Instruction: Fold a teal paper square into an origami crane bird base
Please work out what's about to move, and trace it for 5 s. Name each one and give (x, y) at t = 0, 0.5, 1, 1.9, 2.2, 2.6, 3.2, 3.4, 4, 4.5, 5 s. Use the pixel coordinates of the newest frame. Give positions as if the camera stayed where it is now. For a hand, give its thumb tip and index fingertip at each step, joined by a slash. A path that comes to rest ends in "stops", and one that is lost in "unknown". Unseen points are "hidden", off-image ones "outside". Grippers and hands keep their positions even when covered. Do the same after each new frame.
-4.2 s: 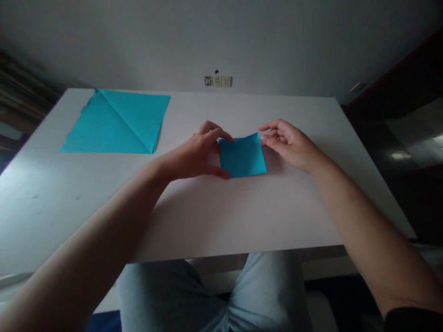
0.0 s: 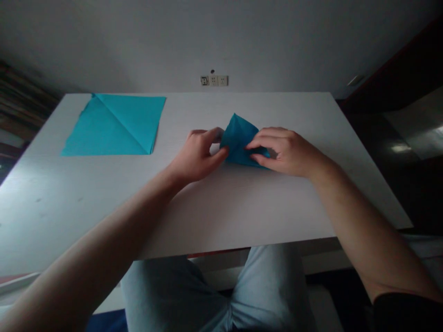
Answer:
small folded teal origami paper: (241, 143) (243, 142) (240, 141) (244, 155) (243, 155) (245, 153) (250, 153) (248, 152) (247, 151) stops
left hand: (225, 148)/(221, 152) (228, 149)/(239, 136) (234, 141)/(231, 108) (228, 161)/(247, 148) (213, 145)/(241, 129) (218, 155)/(229, 152) (225, 156)/(230, 154) (227, 158)/(232, 152) (229, 162)/(231, 154) stops
right hand: (253, 154)/(241, 153) (248, 163)/(230, 156) (247, 162)/(225, 154) (247, 174)/(233, 168) (240, 179)/(232, 166) (239, 179)/(229, 164) (249, 174)/(239, 165) (243, 181)/(240, 165) (242, 171)/(239, 161) (243, 168)/(240, 163) (241, 160)/(237, 161)

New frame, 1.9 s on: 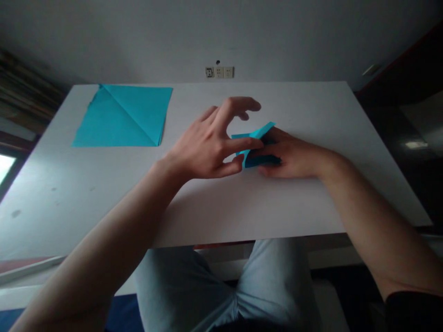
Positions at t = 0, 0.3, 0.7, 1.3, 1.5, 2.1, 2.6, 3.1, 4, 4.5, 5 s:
small folded teal origami paper: (254, 148) (252, 148) (254, 146) (260, 145) (257, 145) (257, 144) (257, 143) (255, 141) (256, 137) (253, 136) (252, 135)
left hand: (238, 153)/(257, 140) (223, 136)/(253, 120) (226, 147)/(237, 144) (234, 149)/(238, 146) (235, 151)/(241, 145) (237, 155)/(239, 146) (238, 156)/(240, 146) (237, 156)/(241, 147) (235, 158)/(236, 157) (242, 156)/(236, 161) (239, 142)/(258, 110)
right hand: (256, 167)/(242, 161) (248, 172)/(240, 159) (248, 172)/(238, 157) (258, 167)/(248, 158) (251, 174)/(249, 158) (251, 164)/(248, 154) (252, 161)/(249, 156) (251, 153)/(246, 154) (246, 151)/(250, 149) (254, 155)/(258, 153) (250, 155)/(258, 152)

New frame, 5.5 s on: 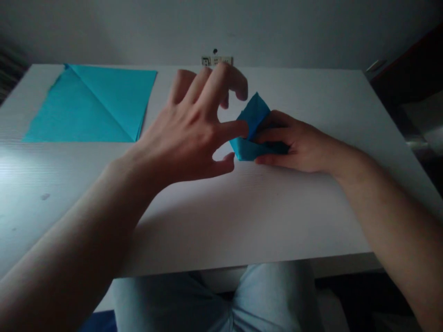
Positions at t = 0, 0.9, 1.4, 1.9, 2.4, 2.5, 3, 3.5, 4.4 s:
left hand: (228, 149)/(239, 137) (228, 150)/(229, 144) (237, 151)/(234, 153) (230, 151)/(232, 144) (231, 131)/(217, 123) (228, 129)/(216, 122) (236, 132)/(228, 124) (223, 127)/(225, 117) (237, 149)/(230, 142)
right hand: (257, 163)/(246, 151) (259, 159)/(254, 155) (260, 154)/(251, 153) (257, 153)/(254, 152) (261, 155)/(257, 151) (261, 153)/(258, 149) (263, 153)/(262, 148) (265, 157)/(269, 152) (265, 148)/(265, 143)

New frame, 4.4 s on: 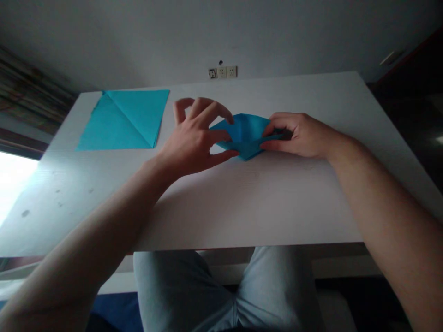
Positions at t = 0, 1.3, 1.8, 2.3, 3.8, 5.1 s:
small folded teal origami paper: (246, 136) (258, 137) (252, 138) (251, 138) (251, 136) (252, 133)
left hand: (233, 150)/(227, 145) (250, 149)/(244, 159) (246, 146)/(246, 145) (248, 148)/(245, 144) (238, 155)/(243, 155) (260, 149)/(258, 158)
right hand: (256, 149)/(260, 145) (282, 148)/(281, 143) (267, 164)/(271, 157) (264, 159)/(270, 154) (272, 169)/(270, 162) (265, 160)/(270, 155)

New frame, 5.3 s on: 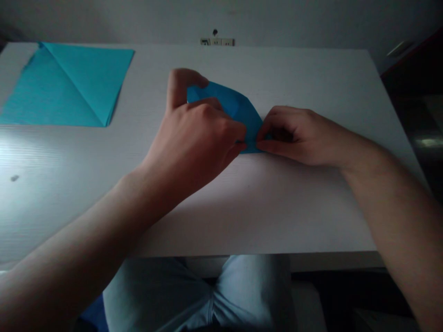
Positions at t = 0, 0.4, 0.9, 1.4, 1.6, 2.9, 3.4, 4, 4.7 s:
small folded teal origami paper: (235, 116) (235, 116) (235, 117) (235, 123) (235, 123) (232, 122) (231, 123) (227, 126) (228, 130)
left hand: (239, 138)/(236, 146) (236, 139)/(236, 145) (237, 137)/(227, 145) (233, 135)/(234, 132) (228, 125)/(230, 125) (216, 137)/(219, 85) (213, 124)/(205, 118) (209, 133)/(193, 128) (196, 123)/(185, 119)
right hand: (248, 149)/(257, 145) (255, 147)/(258, 144) (255, 141)/(257, 142) (256, 149)/(258, 144) (254, 150)/(257, 145) (264, 149)/(252, 93) (261, 150)/(249, 137) (262, 143)/(247, 143) (267, 143)/(253, 141)

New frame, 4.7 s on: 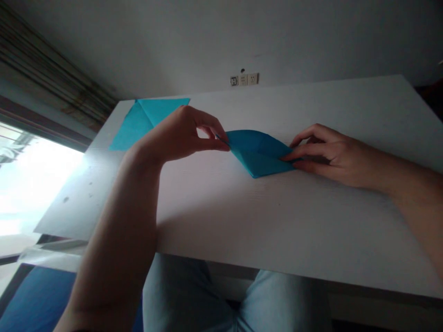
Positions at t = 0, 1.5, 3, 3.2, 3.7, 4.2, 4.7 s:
small folded teal origami paper: (258, 153) (270, 149) (279, 149) (278, 149) (279, 146) (275, 145) (274, 142)
right hand: (294, 164)/(280, 162) (288, 181)/(286, 180) (283, 174)/(285, 173) (284, 173)/(280, 174) (280, 176)/(280, 177) (284, 173)/(276, 175) (281, 178)/(271, 180)

